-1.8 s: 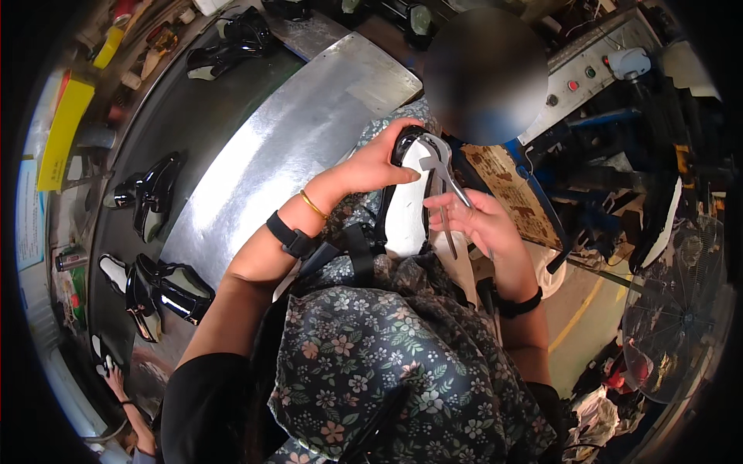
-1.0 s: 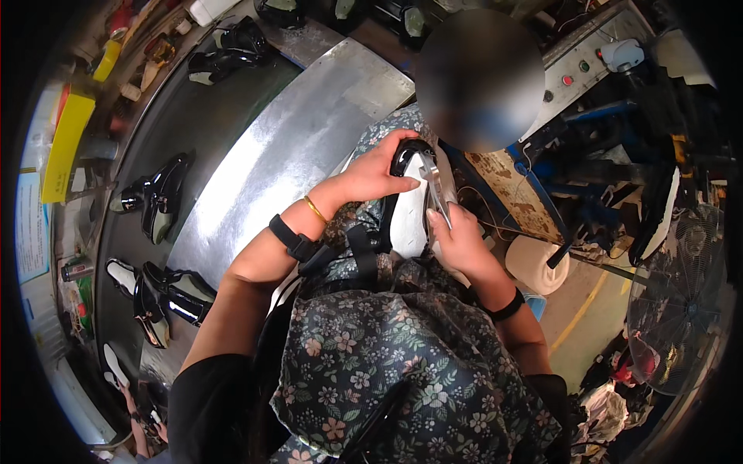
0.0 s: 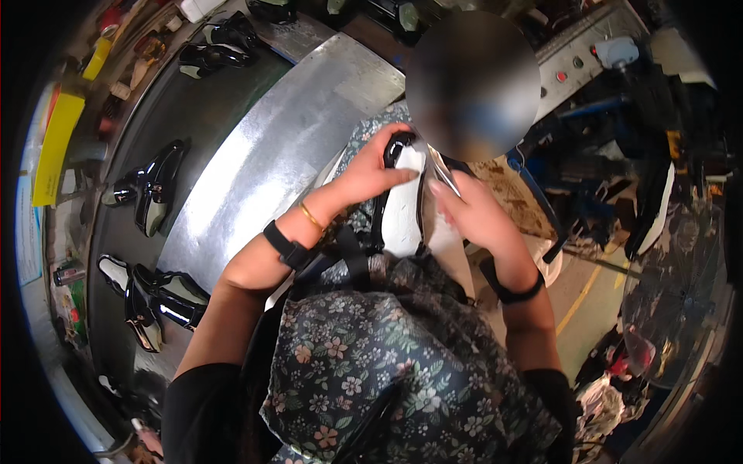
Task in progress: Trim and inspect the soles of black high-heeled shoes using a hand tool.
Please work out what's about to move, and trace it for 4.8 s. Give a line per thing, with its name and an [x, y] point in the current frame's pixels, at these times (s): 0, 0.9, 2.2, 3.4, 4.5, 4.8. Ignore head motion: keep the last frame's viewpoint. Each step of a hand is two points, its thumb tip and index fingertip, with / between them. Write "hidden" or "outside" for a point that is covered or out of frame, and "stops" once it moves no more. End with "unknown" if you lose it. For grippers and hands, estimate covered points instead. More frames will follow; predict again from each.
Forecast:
metal lasting pliers: [440, 168] hidden hidden [329, 101] stops
glossy black shoe with white sole: [402, 197] [403, 211] [261, 143] [231, 166] [677, 189] [664, 208]
glossy black shoe with white sole: [650, 209] [650, 209] [650, 209] [380, 234] hidden hidden
left hand: [414, 162]/[411, 123] [416, 216]/[390, 134] [273, 137]/[256, 112] [298, 193]/[273, 151] [351, 232]/[370, 204] [346, 227]/[358, 201]
right hand: [434, 185]/[444, 201] [471, 122]/[504, 179] [462, 109]/[457, 104] [445, 222]/[419, 223] [634, 190]/[662, 175] [654, 191]/[670, 176]

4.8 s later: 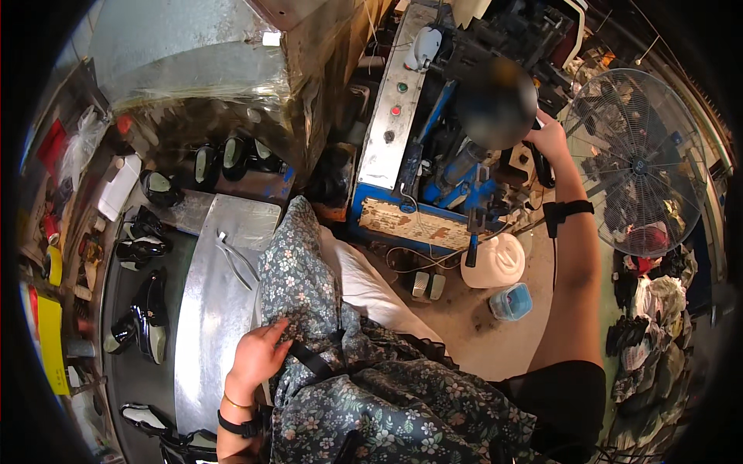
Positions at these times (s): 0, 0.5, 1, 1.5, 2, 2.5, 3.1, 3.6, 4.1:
glossy black shoe with white sole: [534, 139] [531, 136] [517, 139] [521, 131] [475, 169] stops
glossy black shoe with white sole: [161, 188] [161, 188] [161, 188] [161, 188] [161, 188] [158, 187] [181, 160] [202, 251] [278, 304]
left hand: [288, 345]/[284, 322] [297, 343]/[296, 321] [300, 338]/[299, 317] [203, 438]/[282, 375] [194, 413]/[248, 344] [234, 297]/[218, 280] [234, 297]/[220, 281] [244, 278]/[197, 245] [273, 295]/[249, 281]
right hand: [525, 133]/[532, 105] [525, 140]/[535, 113] [496, 146]/[511, 113] [512, 134]/[523, 108] [408, 127]/[402, 108] [168, 198]/[184, 169] [214, 145]/[202, 157] [232, 191]/[234, 211] [289, 291]/[290, 263]

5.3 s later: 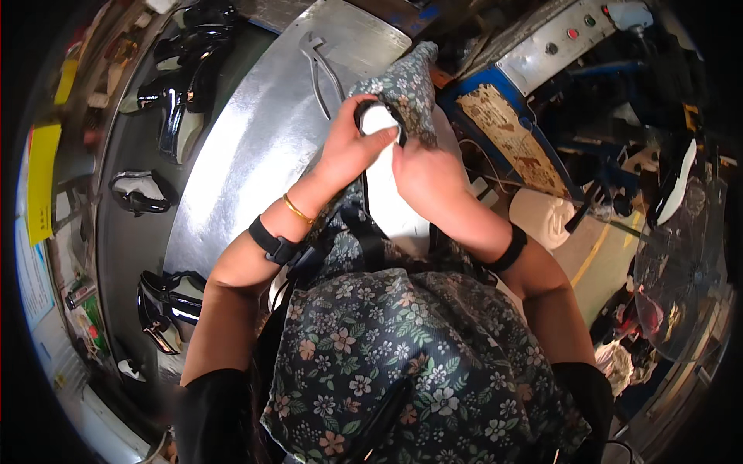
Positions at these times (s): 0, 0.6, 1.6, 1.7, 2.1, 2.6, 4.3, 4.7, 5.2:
metal lasting pliers: [320, 70] [320, 70] [320, 70] [320, 70] [310, 62] [408, 26] [443, 163] [431, 160] [430, 163]
glossy black shoe with white sole: [392, 180] [412, 206] [349, 179] [354, 178] [228, 240] [155, 275] [315, 193] [343, 155] [362, 140]
left hand: [391, 131]/[378, 101] [390, 127]/[377, 98] [342, 137]/[334, 136] [336, 106]/[342, 105] [336, 76]/[366, 89] [356, 91]/[382, 108] [398, 94]/[411, 108] [398, 98]/[410, 110] [389, 101]/[405, 111]
right hand: [394, 148]/[408, 161] [405, 178]/[412, 162] [371, 149]/[397, 119] [378, 153]/[398, 118] [334, 83]/[332, 68] [402, 35]/[387, 40] [470, 217]/[443, 199] [431, 205]/[424, 203] [430, 201]/[427, 205]

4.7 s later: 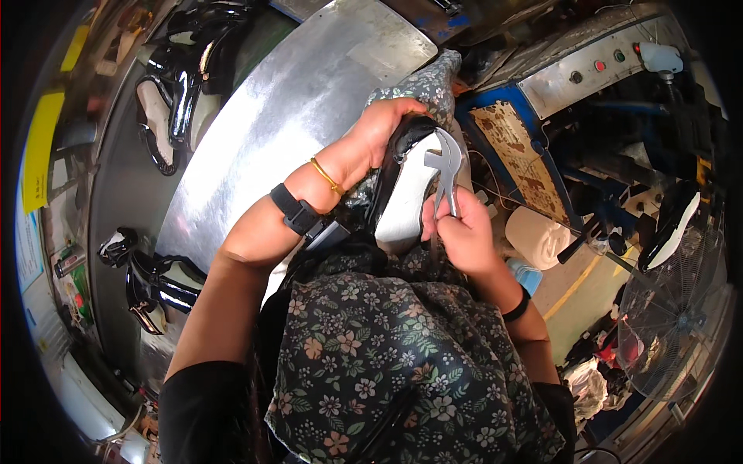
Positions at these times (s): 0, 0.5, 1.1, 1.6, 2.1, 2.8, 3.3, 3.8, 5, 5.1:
metal lasting pliers: [447, 172] [445, 173] [437, 170] [441, 192] [482, 117] [484, 92] [451, 144] [434, 143] [335, 73] [331, 70]
glossy black shoe with white sole: [406, 186] [404, 184] [406, 186] [402, 195] [409, 184] [390, 190] [405, 205] [385, 209] [325, 114] [281, 121]
left hand: [422, 105]/[432, 118] [412, 106]/[426, 118] [413, 97]/[423, 115] [433, 122]/[433, 116] [428, 165]/[438, 109] [409, 181]/[412, 97] [418, 210]/[424, 107] [394, 219]/[390, 117] [298, 130]/[308, 106] [272, 150]/[261, 104]
right hand: [441, 216]/[434, 213] [439, 211]/[435, 215] [431, 208]/[438, 209] [449, 230]/[443, 225] [467, 184]/[465, 185] [513, 173]/[506, 161] [508, 190]/[511, 186] [481, 177]/[480, 179] [574, 138]/[593, 112] [644, 179]/[662, 174]

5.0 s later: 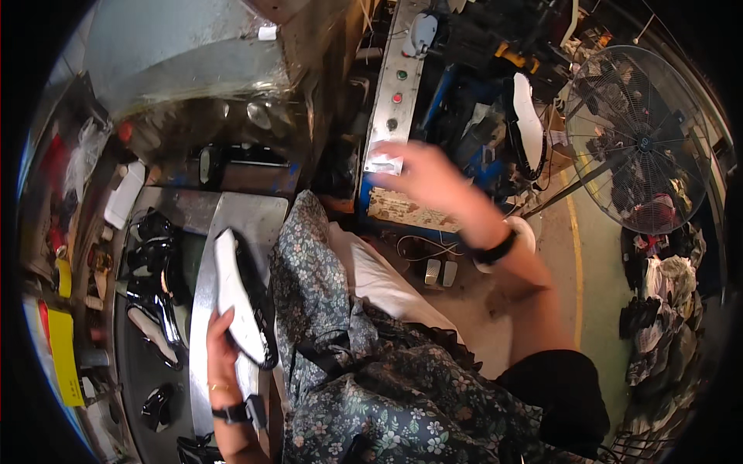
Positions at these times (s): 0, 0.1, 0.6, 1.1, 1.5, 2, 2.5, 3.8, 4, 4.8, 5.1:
glossy black shoe with white sole: [525, 123] [525, 123] [420, 146] [289, 322] [338, 307] [325, 239] [206, 164] stops
glossy black shoe with white sole: [243, 298] [224, 316] [222, 334] [222, 334] [222, 334] [226, 331] [232, 332] [531, 106] [529, 103] [518, 109] [487, 90]
glossy black shoe with white sole: [174, 316] [174, 316] [174, 316] [174, 316] [174, 316] [174, 316] [174, 316] [174, 316] [174, 316] [174, 316] [168, 298]
left hand: [235, 316]/[235, 298] [230, 337]/[209, 312] [265, 273]/[271, 255] [237, 283]/[259, 287] [288, 267]/[321, 275] [252, 360]/[211, 339] [255, 320]/[225, 318] [292, 330]/[289, 319] [297, 331]/[293, 318] [228, 306]/[212, 293] [175, 283]/[157, 277]
right hand: [376, 183]/[375, 152] [465, 133]/[474, 109] [426, 223]/[448, 168] [334, 353]/[317, 310] [359, 266]/[337, 277] [367, 197]/[340, 196] [269, 307]/[258, 287] [526, 117]/[531, 91] [523, 112]/[528, 86] [516, 119]/[528, 93] [495, 107]/[502, 82]

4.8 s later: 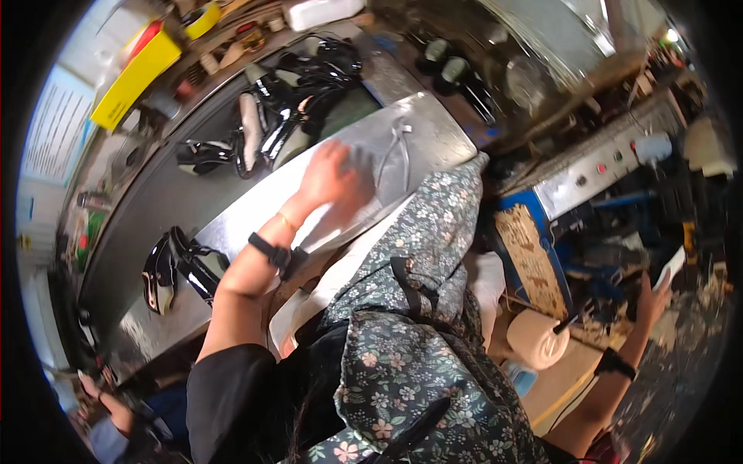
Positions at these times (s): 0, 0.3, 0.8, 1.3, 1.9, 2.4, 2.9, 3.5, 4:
glossy black shoe with white sole: [664, 276] [669, 247] stops
glossy black shoe with white sole: [296, 128] [296, 114] [338, 143] [428, 241] [440, 238] [440, 241] [433, 227] [440, 239] [436, 242]
left hand: [347, 171]/[345, 148] [310, 109]/[298, 89] [328, 157]/[329, 147] [439, 212]/[443, 169] [460, 208]/[446, 160] [467, 207]/[454, 172] [446, 195]/[452, 164] [449, 208]/[449, 182] [451, 194]/[455, 180]
right hand: [649, 275]/[670, 269] [650, 253]/[669, 245] [461, 190]/[461, 174] [448, 197]/[457, 181] [466, 183]/[459, 157] [461, 190]/[458, 170] [463, 222]/[464, 214] [450, 219]/[456, 226] [446, 234]/[450, 221]

